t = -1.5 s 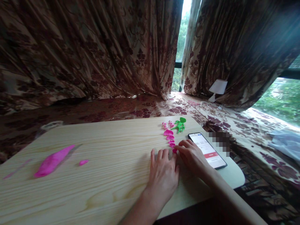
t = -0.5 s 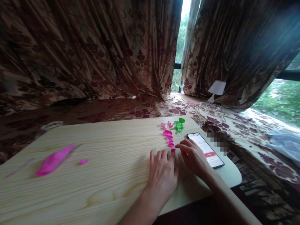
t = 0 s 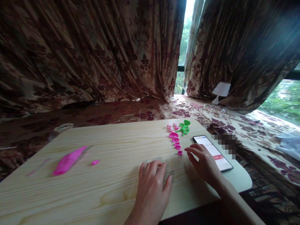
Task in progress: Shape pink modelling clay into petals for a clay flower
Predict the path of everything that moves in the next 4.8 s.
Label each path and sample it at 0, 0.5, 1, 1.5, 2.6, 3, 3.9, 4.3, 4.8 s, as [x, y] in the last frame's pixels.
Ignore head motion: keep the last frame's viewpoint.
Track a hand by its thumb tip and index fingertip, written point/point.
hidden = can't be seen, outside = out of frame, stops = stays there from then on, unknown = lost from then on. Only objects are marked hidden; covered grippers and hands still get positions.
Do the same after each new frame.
small pink clay piece: hidden hidden [153, 210] outside outside outside outside outside outside
left hand: [169, 175]/[170, 165] [160, 176]/[162, 166] [149, 210]/[150, 197] outside outside outside outside outside outside
right hand: [189, 153]/[183, 150] [176, 159]/[173, 159] [160, 211]/[156, 204] outside outside outside outside outside outside

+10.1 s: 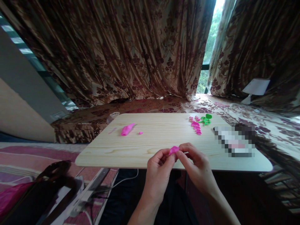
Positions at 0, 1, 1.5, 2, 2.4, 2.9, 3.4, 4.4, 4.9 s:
right hand: [180, 151]/[177, 155] [185, 145]/[180, 151] [180, 151]/[176, 156] stops

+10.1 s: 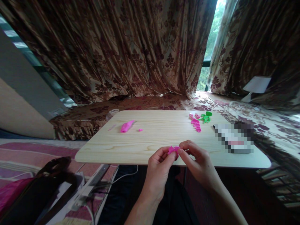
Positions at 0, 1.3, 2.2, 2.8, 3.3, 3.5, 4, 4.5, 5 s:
left hand: [175, 151]/[177, 150] [173, 153]/[173, 145] [174, 150]/[175, 150] [175, 149]/[177, 148] [176, 152]/[176, 152] [175, 151]/[176, 152] [171, 150]/[173, 148] [174, 151]/[174, 152] [172, 150]/[172, 148]

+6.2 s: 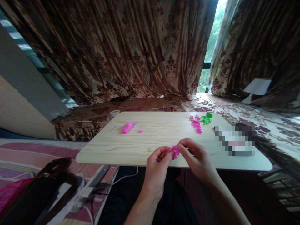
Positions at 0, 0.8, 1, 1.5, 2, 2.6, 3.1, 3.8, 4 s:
right hand: [180, 146]/[179, 151] [181, 147]/[178, 150] [176, 152]/[176, 151] [176, 152]/[176, 154] [178, 151]/[177, 154] [179, 152]/[177, 155] [178, 152]/[172, 150] [182, 151]/[176, 147] [180, 151]/[177, 149]

